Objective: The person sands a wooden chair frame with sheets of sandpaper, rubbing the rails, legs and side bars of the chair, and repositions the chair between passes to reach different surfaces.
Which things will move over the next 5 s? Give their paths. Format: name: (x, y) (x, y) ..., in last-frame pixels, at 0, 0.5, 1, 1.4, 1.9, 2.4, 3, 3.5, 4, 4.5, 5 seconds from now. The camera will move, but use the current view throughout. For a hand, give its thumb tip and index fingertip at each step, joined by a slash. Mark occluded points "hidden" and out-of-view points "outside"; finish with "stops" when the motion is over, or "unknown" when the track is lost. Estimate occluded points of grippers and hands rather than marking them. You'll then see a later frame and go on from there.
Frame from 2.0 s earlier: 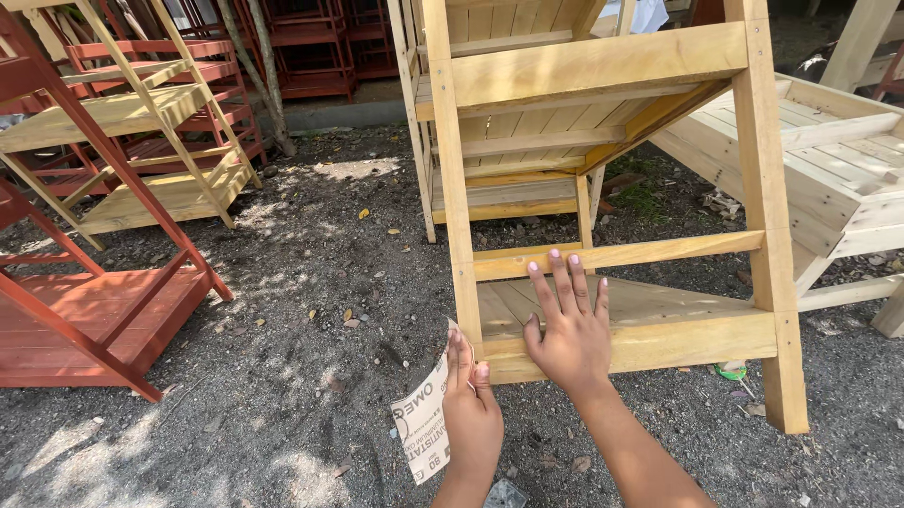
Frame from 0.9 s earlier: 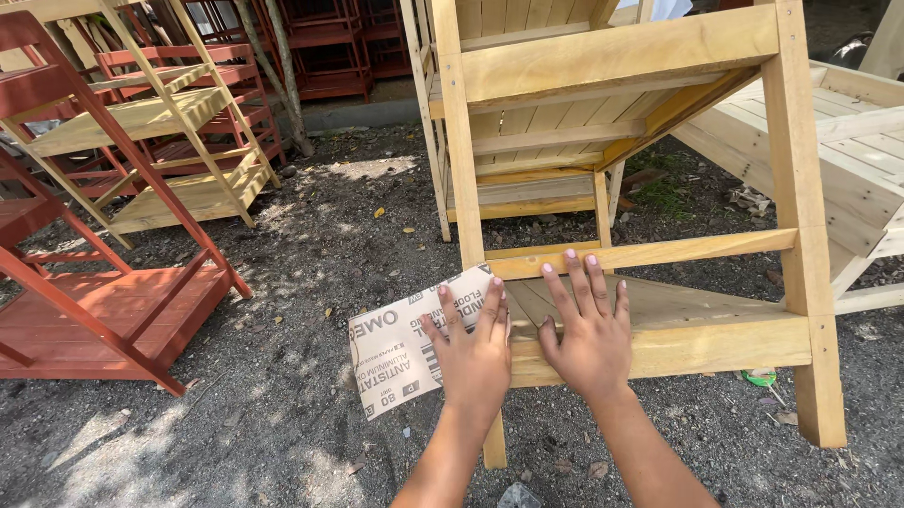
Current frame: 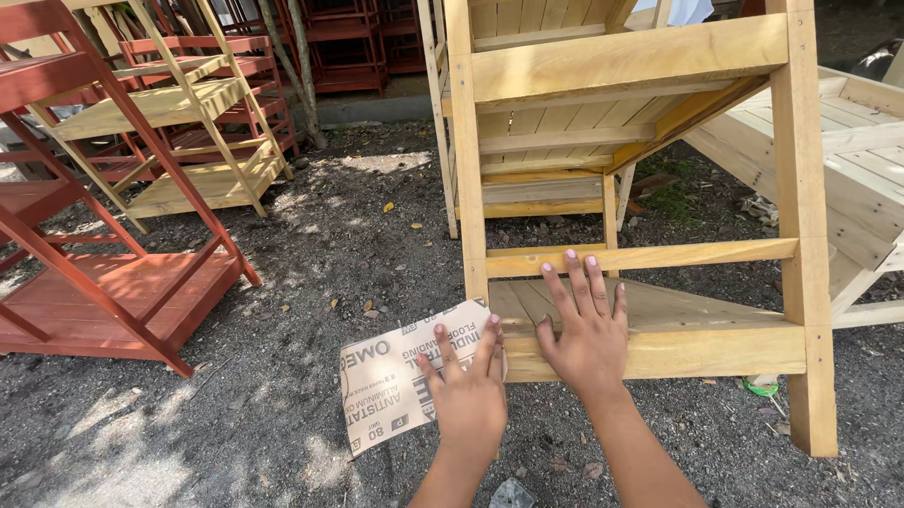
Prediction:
sandpaper sheet with printed back: (410, 375) (411, 356) (415, 338) (411, 193) (418, 188) (410, 219) (414, 266) (426, 292) (435, 301) (436, 289) (436, 254)
left hand: (497, 359)/(497, 317) (497, 341)/(494, 304) (487, 299)/(481, 270) (502, 185)/(503, 156) (509, 179)/(506, 163) (501, 195)/(497, 170) (508, 241)/(504, 222) (497, 261)/(501, 235) (483, 260)/(471, 226) (481, 250)/(474, 216) (476, 181)/(472, 162)
right hand: (547, 321)/(546, 267) (545, 319)/(545, 265) (521, 305)/(542, 260) (522, 303)/(537, 254) (530, 294)/(539, 251) (531, 294)/(539, 252) (534, 294)/(540, 252) (534, 296)/(541, 253) (535, 299)/(544, 254) (543, 303)/(550, 256) (522, 275)/(540, 260)

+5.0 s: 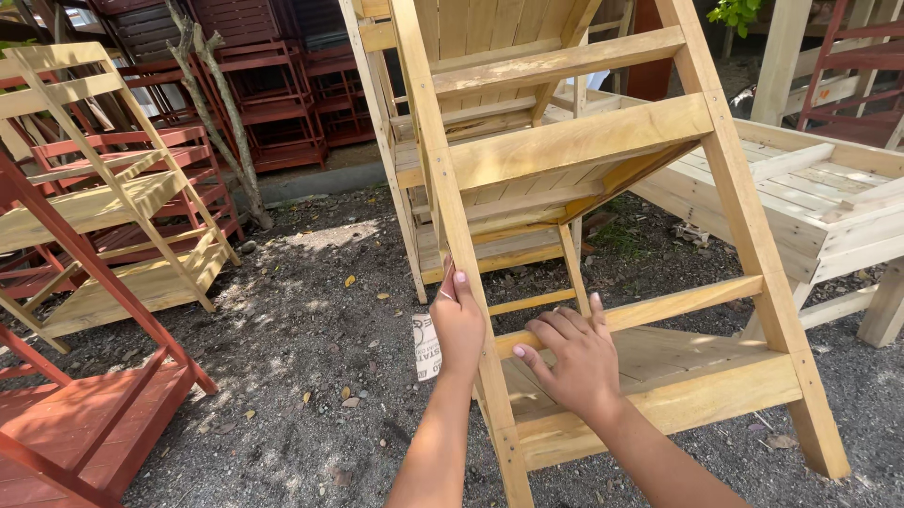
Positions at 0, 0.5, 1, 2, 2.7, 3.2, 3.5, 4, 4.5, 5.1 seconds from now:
sandpaper sheet with printed back: (428, 339) (472, 240) (476, 259) (402, 253) (396, 287) (399, 276) (406, 341) (429, 463) (457, 211) (587, 266)
left hand: (458, 261)/(449, 243) (434, 247)/(450, 239) (435, 257)/(454, 256) (449, 206)/(431, 176) (474, 286)/(468, 239) (480, 272)/(475, 233) (487, 313)/(478, 275) (514, 439)/(509, 394) (491, 210)/(493, 183) (473, 273)/(433, 263)
right hand: (517, 347)/(531, 329) (510, 340)/(527, 332) (510, 338)/(528, 336) (509, 336)/(528, 336) (537, 325)/(532, 315) (536, 324)/(533, 312) (534, 322)/(531, 312) (536, 320)/(533, 306) (554, 297)/(556, 240) (567, 223)/(580, 227)

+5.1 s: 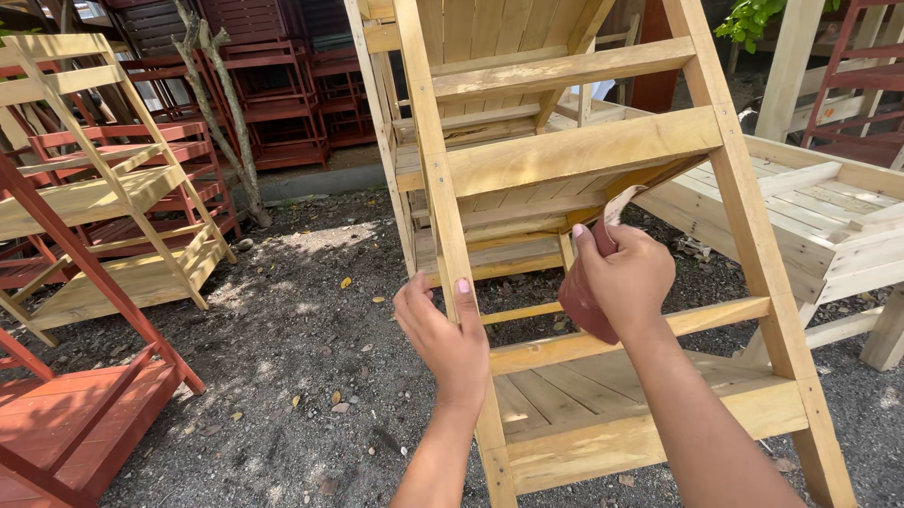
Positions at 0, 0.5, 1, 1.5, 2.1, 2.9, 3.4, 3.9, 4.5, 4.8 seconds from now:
sandpaper sheet with printed back: (589, 282) (509, 313) (499, 317) (507, 319) (489, 268) (491, 291) (581, 268) (574, 372) (467, 426) (611, 395)
left hand: (471, 285)/(430, 273) (473, 305)/(448, 299) (467, 307)/(449, 303) (462, 306)/(446, 303) (463, 304)/(446, 304) (461, 302)/(447, 301) (501, 295)/(458, 286) (567, 366)/(575, 357) (487, 471)/(502, 390) (645, 424)/(650, 373)
right hand: (570, 237)/(583, 242) (483, 277)/(473, 271) (493, 291)/(470, 271) (490, 289)/(460, 264) (483, 262)/(457, 240) (479, 274)/(453, 253) (599, 268)/(579, 236) (589, 371)/(626, 347) (725, 355)/(746, 335) (743, 344)/(713, 324)

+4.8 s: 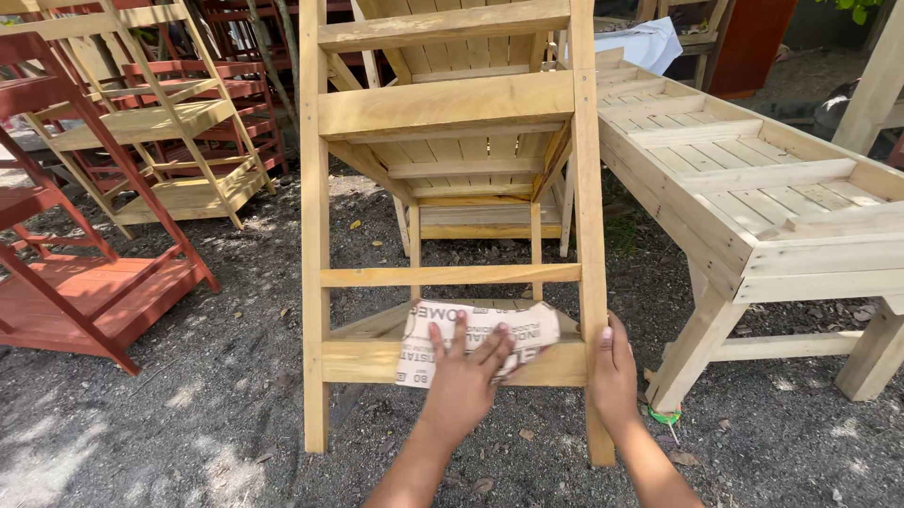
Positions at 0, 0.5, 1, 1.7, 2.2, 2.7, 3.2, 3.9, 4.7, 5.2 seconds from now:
sandpaper sheet with printed back: (473, 343) (367, 338) (508, 371) (319, 389) (329, 381) (362, 377) (335, 366) (417, 354) (467, 352) (480, 350)
left hand: (499, 375)/(515, 331) (409, 364)/(414, 329) (552, 383)/(546, 334) (401, 345)/(391, 315) (407, 352)/(405, 325) (445, 341)/(433, 323) (413, 362)/(422, 320) (464, 391)/(511, 363) (478, 405)/(528, 392) (512, 412)/(553, 395)
right hand: (603, 319)/(596, 299) (605, 321)/(593, 342) (611, 316)/(605, 340) (612, 309)/(605, 334) (613, 308)/(609, 338) (613, 309)/(605, 331) (614, 317)/(607, 322) (616, 333)/(600, 322) (622, 340)/(606, 337) (623, 339)/(606, 335)

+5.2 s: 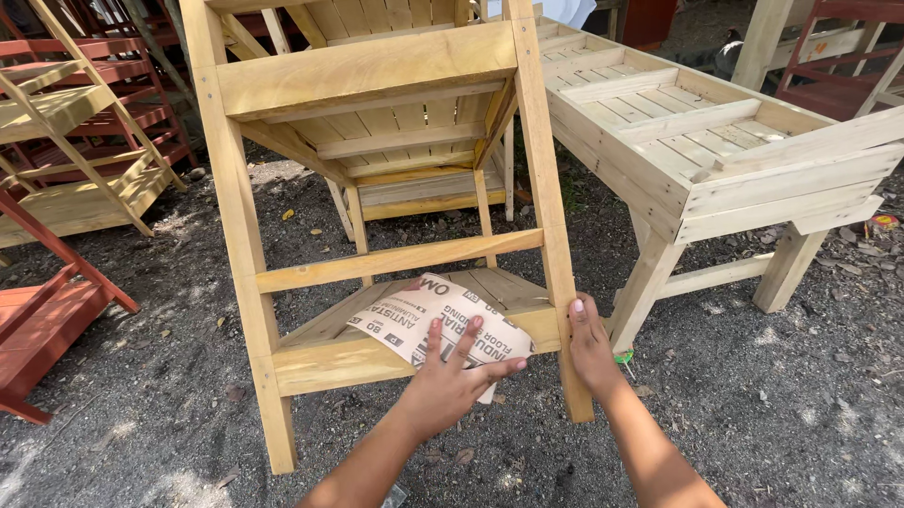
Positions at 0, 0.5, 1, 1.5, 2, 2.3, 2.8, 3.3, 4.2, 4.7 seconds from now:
sandpaper sheet with printed back: (442, 329) (413, 338) (432, 335) (321, 360) (400, 338) (304, 376) (305, 374) (359, 388) (450, 378) (509, 366)
left hand: (482, 385)/(520, 361) (452, 378)/(490, 357) (477, 375)/(510, 349) (367, 384)/(367, 343) (436, 363)/(417, 324) (381, 370)/(340, 337) (381, 377)/(342, 344) (286, 389)/(300, 357) (411, 362)/(387, 340) (488, 349)/(458, 320)
right hand: (580, 296)/(561, 294) (576, 292)/(556, 290) (577, 289)/(561, 288) (577, 287)/(559, 286) (577, 289)/(561, 288) (578, 289)/(563, 290) (575, 286)/(563, 285) (563, 299)/(574, 277) (570, 304)/(575, 284) (565, 301)/(568, 274)

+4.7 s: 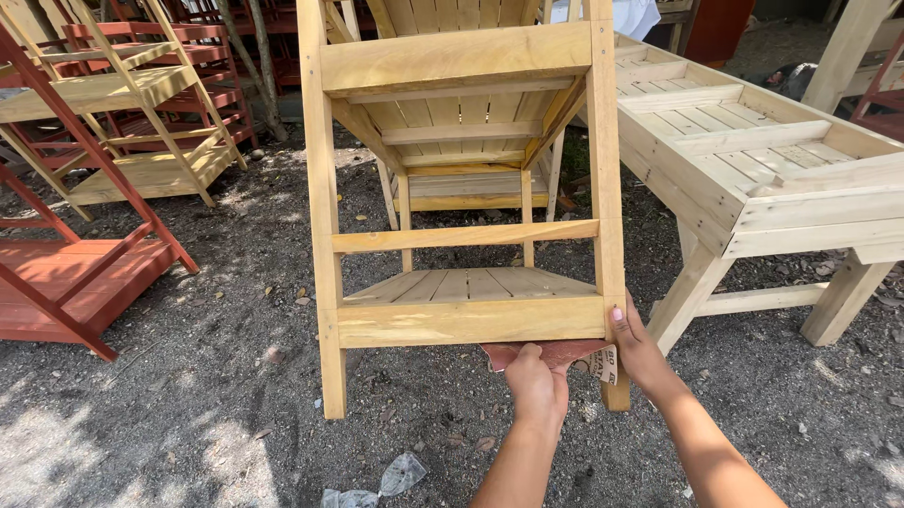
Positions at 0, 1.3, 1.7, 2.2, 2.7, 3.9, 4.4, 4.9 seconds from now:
sandpaper sheet with printed back: (548, 357) (512, 360) (419, 379) (388, 342) (396, 327) (373, 337) (384, 343) (460, 328)
left hand: (530, 337)/(502, 309) (522, 349)/(504, 320) (413, 384)/(406, 353) (401, 371)/(436, 331) (384, 355)/(435, 341) (420, 369)/(447, 343) (412, 376)/(449, 358) (483, 359)/(521, 337)
right hand: (611, 300)/(615, 277) (611, 303)/(613, 282) (612, 306)/(614, 287) (619, 311)/(618, 294) (627, 313)/(619, 296) (625, 311)/(611, 305) (625, 310)/(616, 292) (633, 306)/(618, 291)

